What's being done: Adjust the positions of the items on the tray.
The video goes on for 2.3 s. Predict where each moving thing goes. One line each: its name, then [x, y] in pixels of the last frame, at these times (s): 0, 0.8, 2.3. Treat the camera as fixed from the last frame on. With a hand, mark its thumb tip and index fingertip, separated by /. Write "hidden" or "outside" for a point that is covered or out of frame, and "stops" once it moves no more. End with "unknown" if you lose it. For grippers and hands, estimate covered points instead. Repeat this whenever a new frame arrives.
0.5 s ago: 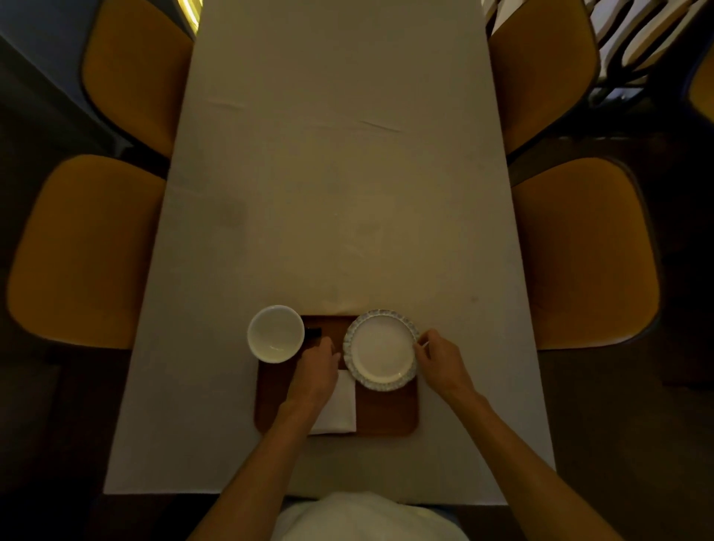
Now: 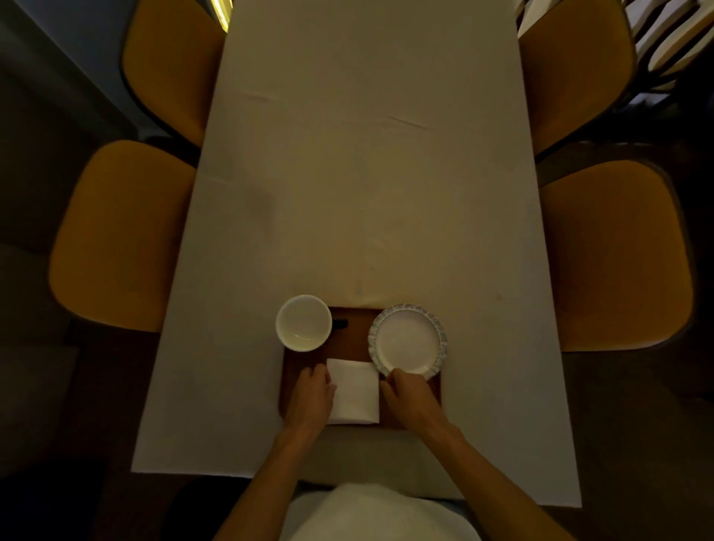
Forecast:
left hand: [333, 382]/[327, 382] [327, 381]/[323, 379] [328, 396]/[325, 351]
right hand: [386, 381]/[392, 392] [370, 389]/[380, 396] [364, 408]/[373, 360]

